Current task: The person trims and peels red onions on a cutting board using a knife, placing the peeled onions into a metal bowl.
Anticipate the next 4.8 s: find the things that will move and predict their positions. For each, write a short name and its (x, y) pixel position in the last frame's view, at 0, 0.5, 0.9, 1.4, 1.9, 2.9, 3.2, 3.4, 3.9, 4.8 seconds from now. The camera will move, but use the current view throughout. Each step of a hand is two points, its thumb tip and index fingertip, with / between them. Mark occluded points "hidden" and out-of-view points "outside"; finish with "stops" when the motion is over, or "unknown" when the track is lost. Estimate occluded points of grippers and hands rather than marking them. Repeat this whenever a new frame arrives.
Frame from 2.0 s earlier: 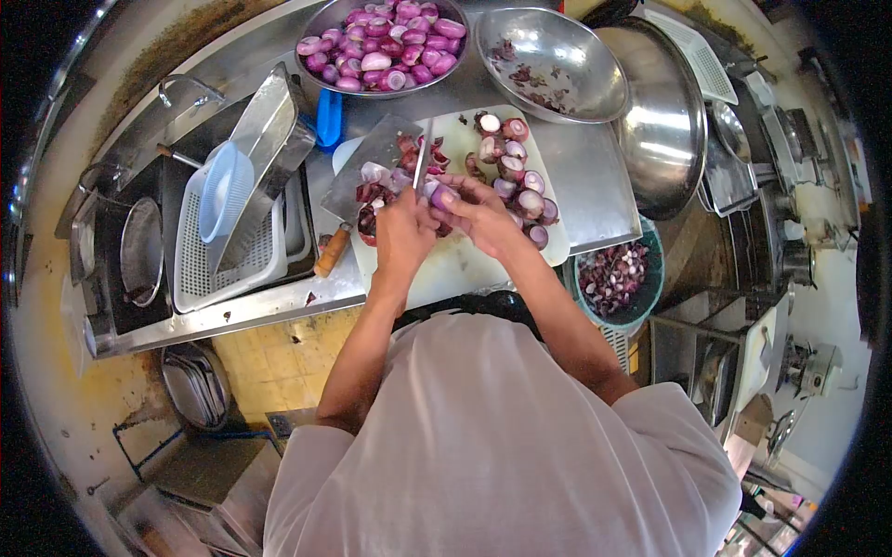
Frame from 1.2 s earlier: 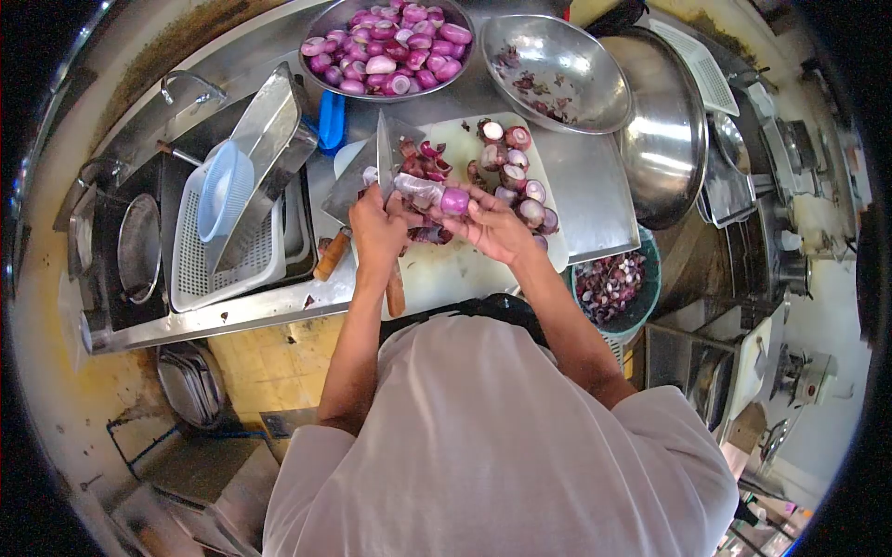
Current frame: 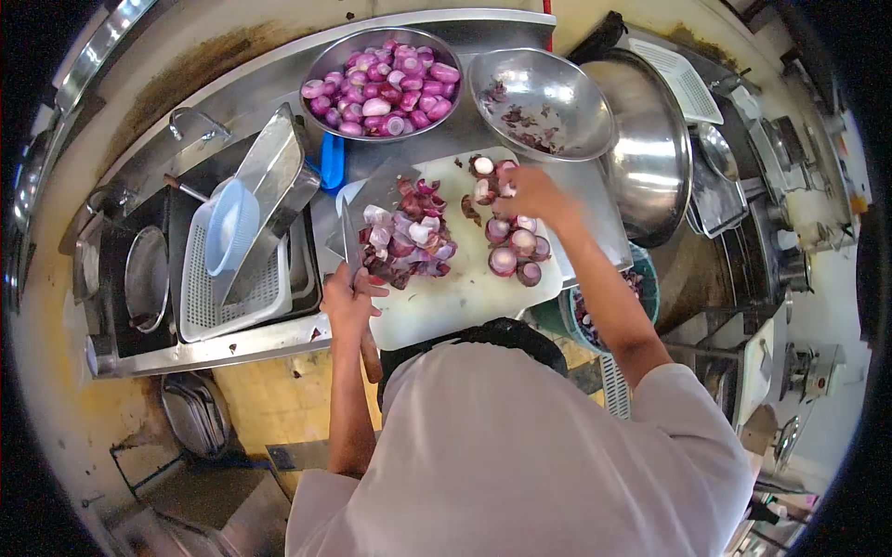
knife with wooden handle: (348, 253) (424, 236) (456, 227) (454, 224) (450, 213) (409, 203) (376, 205) (382, 204) (426, 220) (428, 226)
red onion: (506, 206) (489, 202) (472, 203) (470, 210) (463, 220) (447, 228) (451, 235) (449, 234) (440, 232) (448, 239)
left hand: (364, 269)/(365, 262) (432, 267)/(428, 258) (453, 262)/(449, 257) (459, 253)/(453, 258) (452, 242)/(445, 237) (417, 227)/(419, 228) (393, 227)/(396, 231) (397, 228)/(398, 230) (423, 246)/(425, 234) (428, 249)/(433, 230)
right hand: (499, 208)/(508, 186) (507, 170)/(484, 182) (493, 173)/(463, 192) (490, 181)/(464, 208) (486, 185)/(459, 209) (452, 228)/(444, 208) (458, 245)/(442, 216) (459, 239)/(444, 215) (448, 233)/(438, 216) (454, 244)/(442, 220)

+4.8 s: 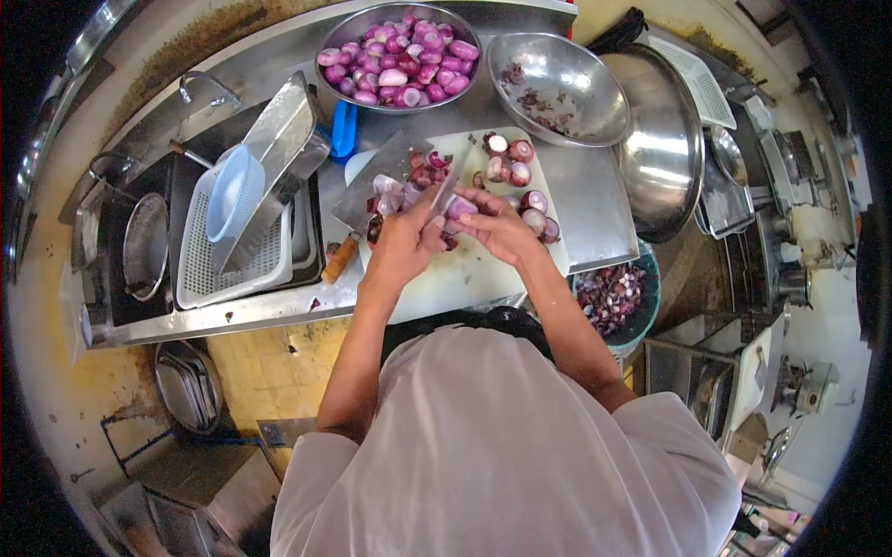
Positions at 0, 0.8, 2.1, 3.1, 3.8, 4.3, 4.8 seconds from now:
knife with wooden handle: (442, 195) (416, 184) (377, 211) (480, 200) (475, 191) (476, 179) (421, 168)
red onion: (461, 209) (484, 217) hidden hidden hidden hidden hidden
red onion: hidden hidden (531, 217) (493, 190) (482, 191) (482, 198) (476, 207)
left hand: (440, 218)/(446, 199) (415, 211)/(419, 196) (389, 234)/(391, 227) (473, 235)/(469, 232) (465, 225)/(463, 217) (473, 205)/(478, 186) (425, 193)/(425, 194)
right hand: (466, 216)/(455, 192) (488, 201)/(477, 197) (531, 235)/(536, 204) (522, 163)/(497, 168) (515, 168)/(485, 177) (515, 165)/(482, 178) (486, 203)/(474, 184)

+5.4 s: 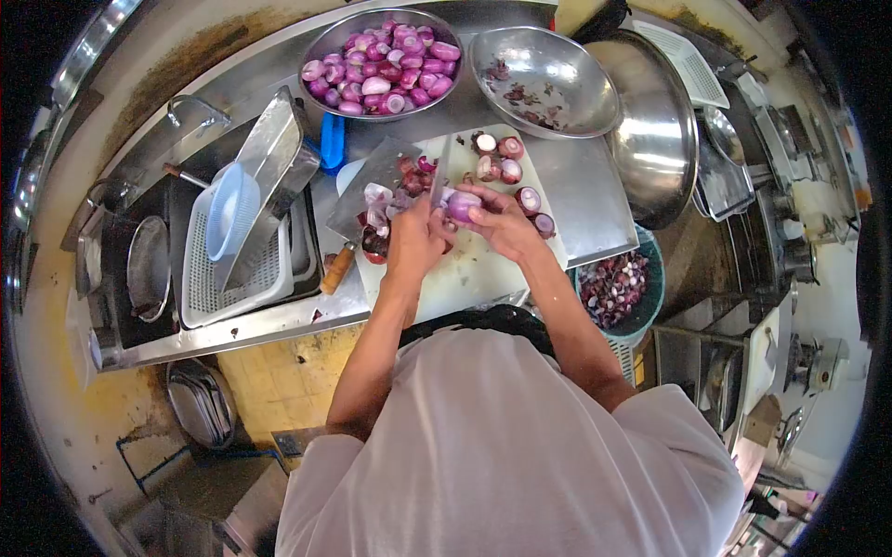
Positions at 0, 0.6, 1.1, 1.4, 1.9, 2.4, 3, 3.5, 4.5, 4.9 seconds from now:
knife with wooden handle: (438, 184) (448, 191) (440, 182) (442, 185) (435, 184) (394, 180) (360, 204) (342, 235) (464, 203) (465, 190)
red onion: (463, 206) (465, 204) (465, 210) (466, 209) (462, 212) (464, 209) (367, 62) hidden hidden hidden
red onion: hidden hidden hidden hidden hidden hidden hidden (500, 205) (480, 182) (476, 191)
left hand: (440, 214)/(442, 204) (453, 215)/(458, 194) (439, 212)/(440, 206) (439, 214)/(441, 193) (439, 211)/(443, 205) (406, 205)/(410, 200) (374, 225)/(374, 208) (359, 252)/(356, 236) (463, 236)/(460, 234) (463, 217)/(457, 219)
right hand: (471, 209)/(459, 188) (466, 213)/(461, 186) (461, 218)/(457, 193) (467, 209)/(462, 192) (469, 212)/(459, 195) (481, 209)/(458, 191) (407, 56)/(390, 62) (506, 191)/(507, 170) (506, 148)/(479, 158) (495, 162)/(467, 172)

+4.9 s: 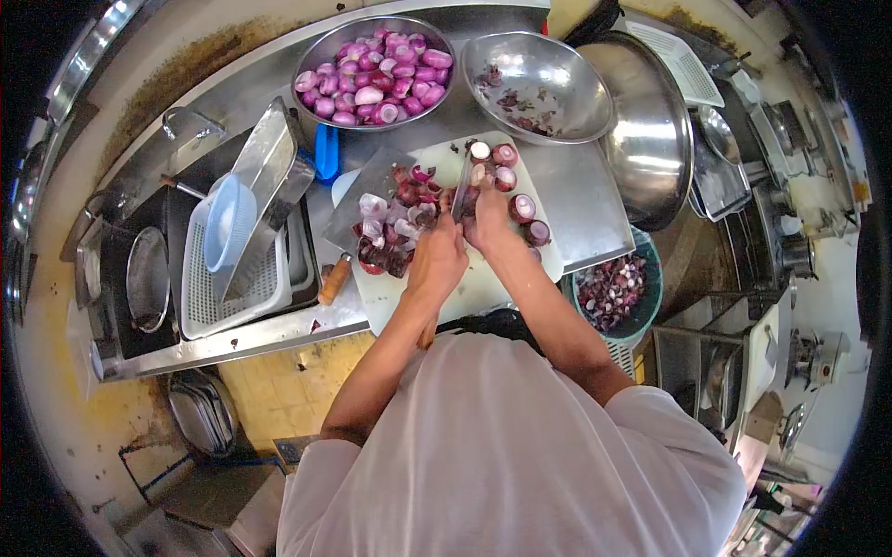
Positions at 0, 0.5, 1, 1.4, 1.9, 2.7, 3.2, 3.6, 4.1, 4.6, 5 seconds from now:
knife with wooden handle: (459, 201) (440, 184) (419, 179) (409, 180) (412, 188) (408, 184) (365, 205) (344, 231) (394, 216) (463, 194) (457, 189)
red onion: (470, 201) (461, 200) (446, 204) (462, 204) (465, 202) (454, 212) (371, 88) hidden hidden hidden hidden
red onion: (482, 176) (482, 176) (482, 176) (482, 176) (482, 176) (482, 176) (482, 176) (482, 176) (495, 168) (472, 183) (465, 191)
left hand: (457, 228)/(451, 229) (445, 216)/(441, 202) (423, 209)/(422, 206) (417, 207)/(421, 208) (414, 213)/(412, 182) (417, 207)/(417, 202) (379, 224)/(373, 199) (365, 250)/(357, 233) (407, 237)/(408, 232) (462, 227)/(457, 229) (459, 214)/(454, 217)
right hand: (489, 171)/(461, 182) (495, 171)/(469, 177) (441, 208)/(440, 194) (462, 202)/(453, 183) (466, 202)/(460, 188) (475, 207)/(452, 193) (398, 58)/(382, 67) (477, 170)/(477, 154) (513, 146)/(496, 152) (495, 157)/(467, 165) (484, 167)/(458, 178)

